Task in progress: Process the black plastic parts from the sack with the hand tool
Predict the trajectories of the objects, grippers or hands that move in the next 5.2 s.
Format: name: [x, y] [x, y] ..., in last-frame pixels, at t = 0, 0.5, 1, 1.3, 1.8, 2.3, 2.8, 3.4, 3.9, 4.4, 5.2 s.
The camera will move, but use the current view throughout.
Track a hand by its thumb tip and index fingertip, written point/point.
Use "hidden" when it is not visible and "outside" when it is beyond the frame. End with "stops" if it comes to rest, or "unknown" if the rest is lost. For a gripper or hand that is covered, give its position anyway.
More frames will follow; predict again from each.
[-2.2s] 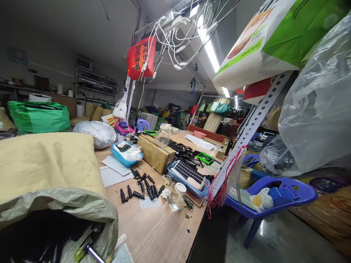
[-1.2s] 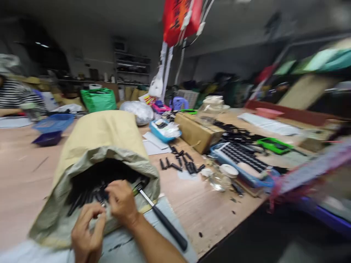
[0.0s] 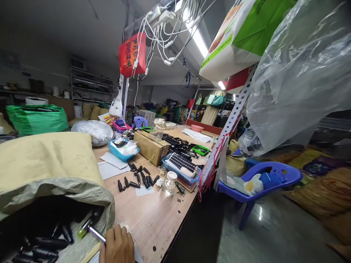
small mallet with black handle: [110, 245] [108, 250] [106, 256] outside outside outside outside outside outside outside outside

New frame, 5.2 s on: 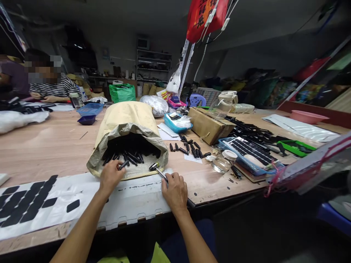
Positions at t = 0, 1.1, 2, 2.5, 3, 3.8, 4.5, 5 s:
small mallet with black handle: [168, 182] [160, 191] [166, 186] [170, 180] stops
black plastic part: [122, 165] [136, 183] stops
left hand: [125, 169]/[125, 166] [138, 185]/[140, 182] [138, 185]/[139, 182] [140, 183]/[139, 181] unknown
right hand: [165, 179]/[167, 176] [159, 189]/[153, 179] [166, 184]/[159, 175] [167, 179]/[161, 171] stops

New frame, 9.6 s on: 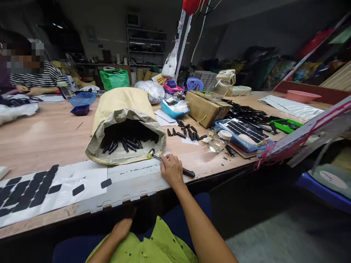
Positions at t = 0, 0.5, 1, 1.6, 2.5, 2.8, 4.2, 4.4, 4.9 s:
small mallet with black handle: [168, 163] [168, 164] [168, 163] [169, 164] [158, 179] [159, 180] [169, 161] stops
right hand: [163, 162]/[160, 156] [163, 163]/[160, 156] [163, 162]/[160, 156] [163, 162]/[162, 158] [153, 175]/[149, 170] [155, 174]/[151, 170] [165, 159]/[162, 155] stops

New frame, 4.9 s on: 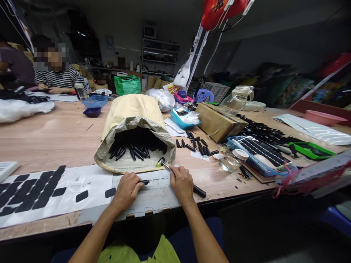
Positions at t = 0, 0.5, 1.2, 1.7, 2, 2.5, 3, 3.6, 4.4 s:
black plastic part: [141, 183] [142, 182] [142, 183] [154, 239] hidden hidden hidden hidden hidden
left hand: [143, 182]/[141, 186] [143, 182]/[141, 186] [144, 182]/[141, 186] [152, 242]/[154, 236] unknown

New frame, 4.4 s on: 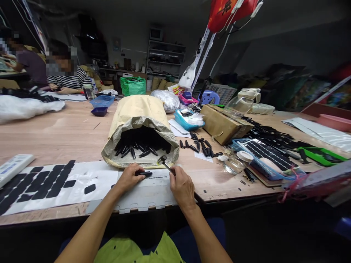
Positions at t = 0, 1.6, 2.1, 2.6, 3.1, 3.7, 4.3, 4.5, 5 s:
small mallet with black handle: [177, 175] [179, 175] [180, 176] [179, 174] [179, 174] [180, 175] [168, 190] [170, 188] [178, 177]
black plastic part: [144, 174] [160, 220] hidden hidden hidden hidden hidden hidden hidden
left hand: [145, 176]/[145, 173] [159, 217]/[162, 219] unknown
right hand: [172, 173]/[171, 169] [174, 171]/[169, 163] [174, 171]/[170, 163] [174, 171]/[169, 163] [173, 171]/[170, 163] [173, 170]/[170, 163] [161, 185]/[154, 176] [162, 184]/[155, 177] [173, 174]/[167, 167]

